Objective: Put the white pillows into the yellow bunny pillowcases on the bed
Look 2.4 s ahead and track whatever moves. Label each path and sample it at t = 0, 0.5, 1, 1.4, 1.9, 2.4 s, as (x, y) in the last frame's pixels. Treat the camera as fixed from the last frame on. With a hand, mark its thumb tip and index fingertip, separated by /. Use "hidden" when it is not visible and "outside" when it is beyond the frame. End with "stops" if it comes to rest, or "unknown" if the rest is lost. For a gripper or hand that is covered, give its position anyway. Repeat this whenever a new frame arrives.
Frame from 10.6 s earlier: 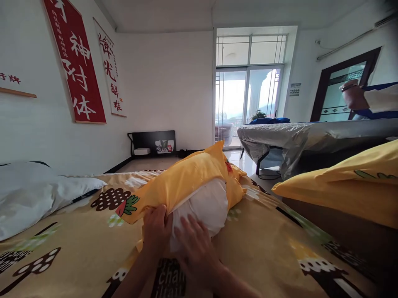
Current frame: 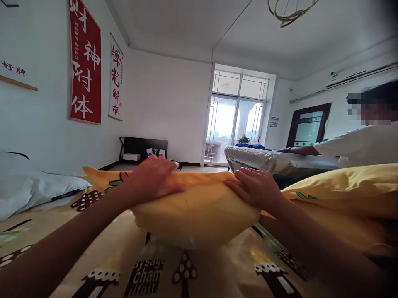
yellow bunny pillowcase: (193, 207) (188, 170) (169, 143) (159, 194) (160, 224) hidden
white pillow: (155, 182) (179, 199) (157, 194) (147, 237) (145, 258) hidden
right hand: (227, 182)/(241, 187) (229, 138)/(237, 145) (227, 121)/(222, 131) (211, 137)/(215, 149) (202, 178)/(206, 178) unknown

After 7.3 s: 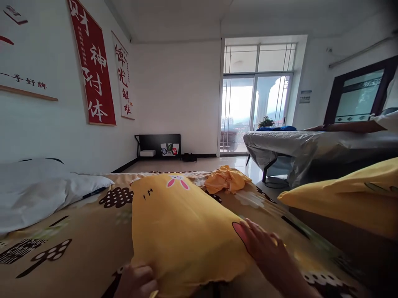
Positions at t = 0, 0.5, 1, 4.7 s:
yellow bunny pillowcase: (183, 228) (167, 142) (160, 167) (207, 230)

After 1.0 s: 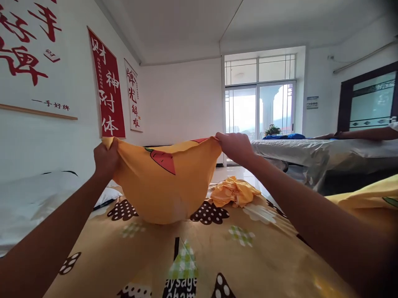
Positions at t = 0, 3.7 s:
yellow bunny pillowcase: (165, 180) (212, 245)
left hand: (117, 140)/(117, 146) outside/(176, 291)
right hand: (221, 139)/(219, 142) (281, 291)/(265, 279)

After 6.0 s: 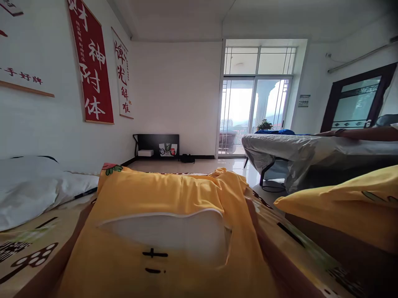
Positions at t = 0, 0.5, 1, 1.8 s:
yellow bunny pillowcase: (171, 228) (161, 236) (167, 245) (162, 235)
white pillow: (168, 233) (153, 222) (154, 213) (151, 218)
right hand: (237, 195)/(236, 203) (249, 196)/(247, 203) (235, 216)/(238, 221) (202, 205)/(200, 205)

